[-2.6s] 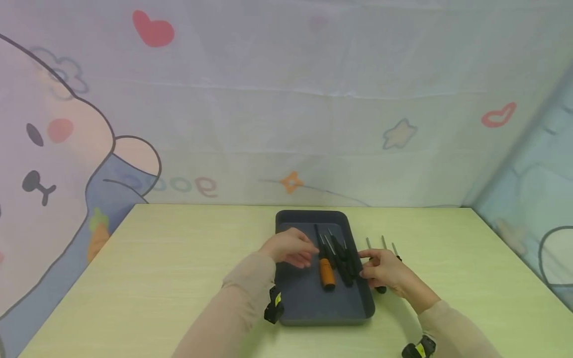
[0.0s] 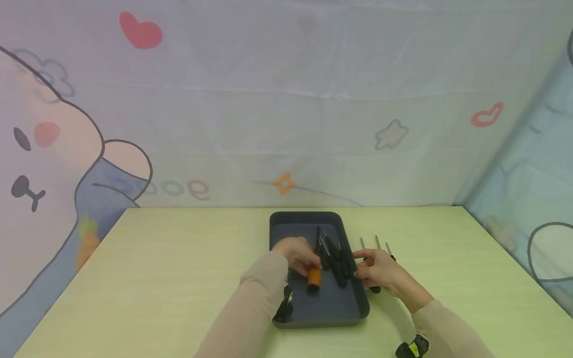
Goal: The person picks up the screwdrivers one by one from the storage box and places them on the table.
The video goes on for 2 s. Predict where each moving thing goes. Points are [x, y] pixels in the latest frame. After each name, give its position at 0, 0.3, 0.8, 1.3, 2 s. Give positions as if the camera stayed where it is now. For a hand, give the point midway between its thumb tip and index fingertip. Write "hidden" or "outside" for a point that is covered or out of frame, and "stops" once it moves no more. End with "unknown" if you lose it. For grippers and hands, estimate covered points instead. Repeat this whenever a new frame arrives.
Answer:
orange-handled screwdriver: [316, 264] [317, 260] [314, 251] [311, 245] [302, 237]
left hand: [314, 259] [314, 255] [311, 245] [308, 237] [300, 231]

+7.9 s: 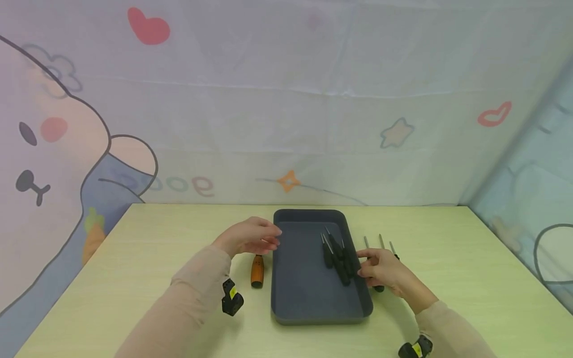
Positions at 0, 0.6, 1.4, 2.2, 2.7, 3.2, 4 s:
left hand: [279, 231] [290, 232] [306, 234] [319, 235] [317, 234] [322, 235] [322, 242]

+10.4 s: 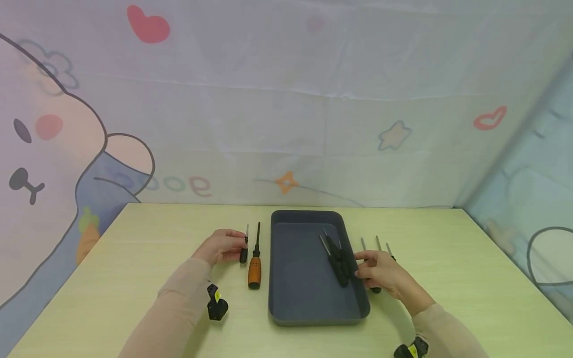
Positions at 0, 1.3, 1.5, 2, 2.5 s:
left hand: [248, 238] [247, 243] [247, 242] [243, 232] [253, 221]

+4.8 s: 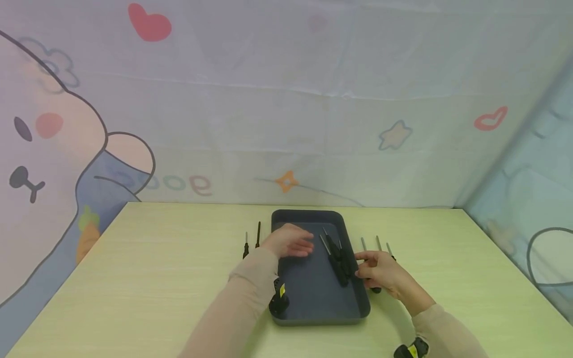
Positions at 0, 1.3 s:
left hand: [307, 232] [325, 246]

